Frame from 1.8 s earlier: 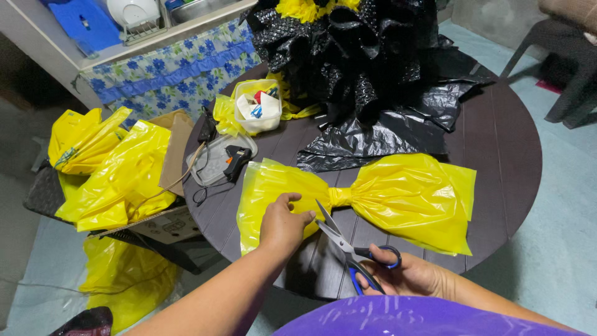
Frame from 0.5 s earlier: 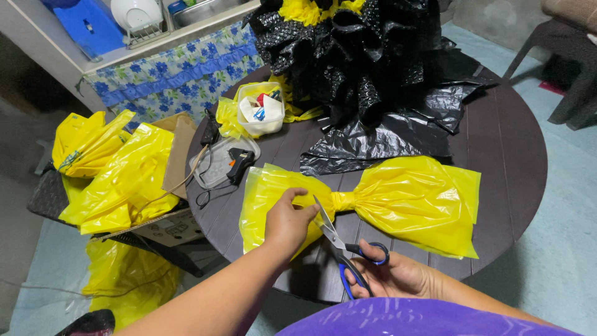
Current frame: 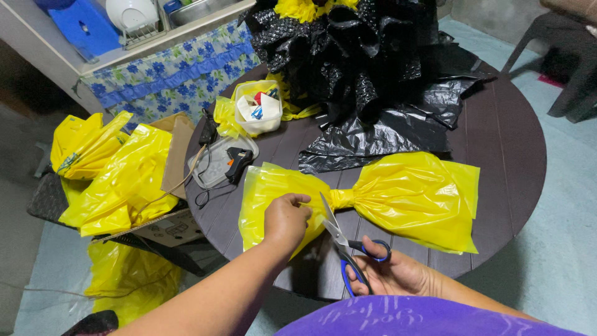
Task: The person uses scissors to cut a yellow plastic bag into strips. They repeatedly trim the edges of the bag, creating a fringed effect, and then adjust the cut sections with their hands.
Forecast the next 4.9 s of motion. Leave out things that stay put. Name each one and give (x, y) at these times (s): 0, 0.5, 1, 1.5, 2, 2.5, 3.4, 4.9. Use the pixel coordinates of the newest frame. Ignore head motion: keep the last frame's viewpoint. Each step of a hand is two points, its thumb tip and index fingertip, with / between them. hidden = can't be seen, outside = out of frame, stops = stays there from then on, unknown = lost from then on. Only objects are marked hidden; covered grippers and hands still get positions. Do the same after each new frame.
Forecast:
scissors with blue-black handles: (341, 243) (335, 242) (331, 243) (324, 236) (320, 232) (315, 224) (305, 211) (289, 211)
yellow plastic bow: (343, 198) (343, 197) (342, 198) (341, 198) (343, 198) (343, 200) (335, 198) (330, 198)
left hand: (309, 210)/(307, 201) (309, 210)/(308, 204) (310, 215)/(310, 209) (311, 217)/(309, 211) (308, 203)/(285, 192) (301, 195)/(302, 189) (300, 194)/(302, 190) (259, 181)/(261, 176)
right hand: (366, 237)/(353, 274) (360, 241)/(349, 275) (356, 241)/(343, 275) (344, 238)/(333, 267) (345, 227)/(324, 263) (337, 221)/(317, 256) (324, 207)/(308, 236) (301, 215)/(298, 236)

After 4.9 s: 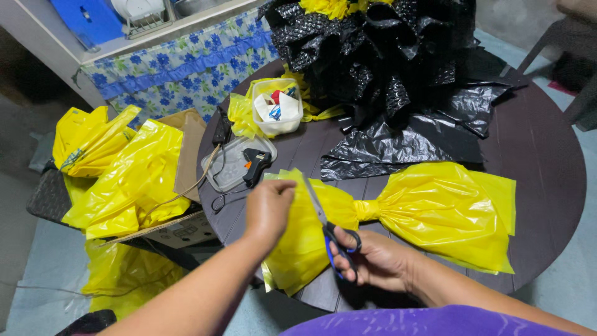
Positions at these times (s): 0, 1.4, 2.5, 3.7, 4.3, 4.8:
scissors with blue-black handles: (326, 225) (373, 287) (352, 269) (342, 262) (335, 259) (329, 248)
narrow yellow plastic offcut: (273, 177) (247, 212) stops
left hand: (291, 191)/(292, 184) (314, 236)/(310, 211) (324, 239)/(312, 208) (324, 241)/(315, 213) (319, 238)/(311, 212) (318, 235)/(314, 215)
right hand: (342, 231)/(336, 252) (400, 286)/(387, 310) (377, 269)/(364, 306) (359, 261)/(350, 294) (349, 255)/(343, 285) (347, 240)/(335, 280)

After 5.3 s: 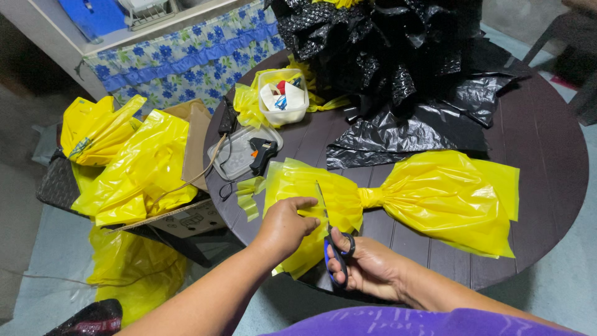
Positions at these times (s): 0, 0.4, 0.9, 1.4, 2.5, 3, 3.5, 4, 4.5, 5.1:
scissors with blue-black handles: (329, 231) (326, 224) (325, 222) (323, 212) (317, 202) (308, 212) (315, 231) (366, 199) (389, 180) (378, 216)
yellow plastic bow: (371, 198) (372, 199) (372, 197) (370, 196) (364, 196) (365, 197) (365, 197) (365, 197) (375, 195) (384, 188)
short yellow plastic offcut: hidden hidden hidden hidden hidden (234, 172) (232, 165) (230, 175) (228, 183) (228, 183)
left hand: (316, 222)/(314, 204) (315, 218)/(314, 203) (316, 217)/(314, 203) (315, 219)/(314, 205) (303, 221)/(303, 211) (242, 175)/(236, 164) (247, 180)/(244, 151) (257, 195)/(250, 180) (282, 205)/(270, 194) (322, 226)/(319, 211)
right hand: (336, 230)/(332, 256) (341, 216)/(329, 251) (332, 213)/(325, 239) (329, 202)/(323, 232) (319, 199)/(319, 220) (314, 216)/(315, 240) (319, 239)/(325, 261) (363, 214)/(366, 228) (384, 206)/(396, 207) (389, 246)/(389, 249)

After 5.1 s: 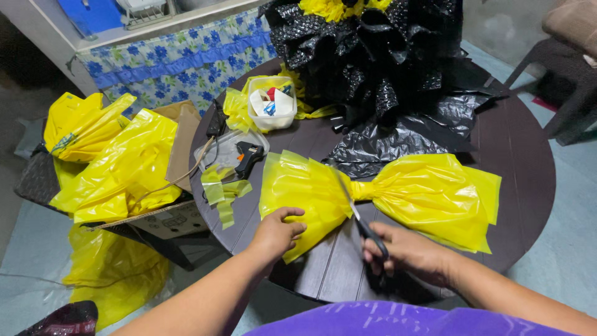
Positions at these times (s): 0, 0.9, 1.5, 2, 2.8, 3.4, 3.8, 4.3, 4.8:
scissors with blue-black handles: (357, 217) (338, 262) (333, 252) (334, 255) (326, 253) (321, 249) (316, 244) (315, 245) (306, 235)
left hand: (304, 227)/(302, 213) (309, 232)/(301, 213) (309, 230)/(300, 211) (310, 230)/(301, 211) (309, 231)/(300, 212) (308, 230)/(300, 211) (309, 231)/(300, 210) (298, 209)/(293, 193) (299, 210)/(291, 190)
right hand: (366, 246)/(367, 249) (363, 268)/(355, 302) (357, 255)/(350, 287) (356, 257)/(349, 291) (344, 255)/(339, 285) (330, 254)/(330, 280) (324, 246)/(323, 272) (326, 241)/(320, 271) (316, 229)/(309, 258)

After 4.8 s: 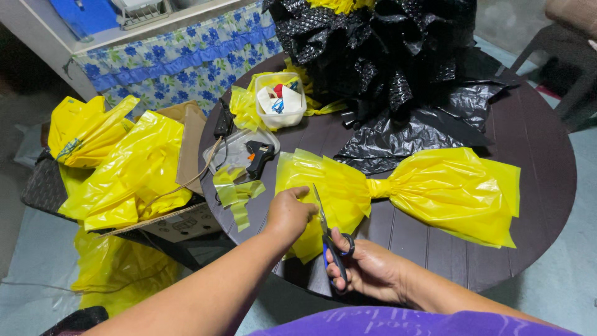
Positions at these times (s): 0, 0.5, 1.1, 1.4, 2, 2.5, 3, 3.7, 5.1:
scissors with blue-black handles: (326, 235) (322, 231) (318, 231) (310, 222) (305, 212) (300, 207) (296, 206) (294, 194) (290, 180)
yellow plastic bow: (380, 189) (376, 188) (373, 188) (369, 186) (364, 184) (357, 182) (355, 182) (350, 181) (339, 177)
left hand: (315, 209)/(306, 189) (315, 213)/(307, 194) (304, 189)/(305, 179) (304, 192)/(304, 181) (302, 194)/(303, 182) (300, 196)/(303, 184) (297, 174)/(298, 162) (298, 176)/(298, 162) (285, 177)/(287, 163)
right hand: (336, 230)/(330, 259) (330, 228)/(325, 255) (332, 226)/(321, 258) (324, 217)/(311, 249) (317, 208)/(305, 236) (307, 203)/(300, 230) (303, 205)/(296, 228) (304, 190)/(294, 216) (294, 178)/(291, 198)

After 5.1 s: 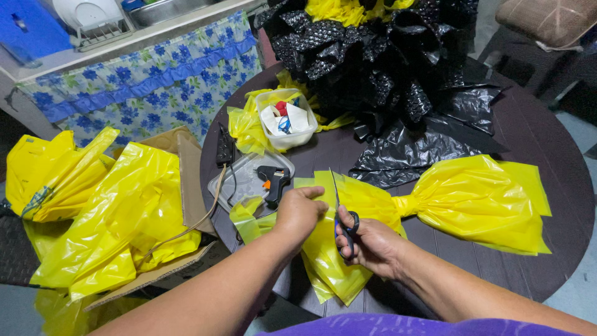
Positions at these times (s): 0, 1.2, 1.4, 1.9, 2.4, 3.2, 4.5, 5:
scissors with blue-black handles: (339, 211) (324, 240) (337, 245) (395, 266) (424, 312) (418, 313) (416, 308) (413, 309)
yellow plastic bow: (404, 205) (406, 210) (406, 210) (421, 216) (438, 223) (449, 230) stops
long yellow plastic offcut: hidden (250, 196) (243, 166) (252, 187) stops
left hand: (324, 206)/(320, 190) (245, 164)/(247, 155) (266, 181)/(262, 184) (327, 253)/(320, 273) (356, 270)/(337, 253) (364, 277)/(347, 252) (368, 278)/(341, 250) (367, 278)/(340, 250)
right hand: (344, 209)/(342, 231) (329, 249)/(330, 273) (343, 254)/(344, 278) (412, 273)/(410, 299) (461, 321)/outside (442, 309)/outside (441, 306)/outside (438, 312)/outside

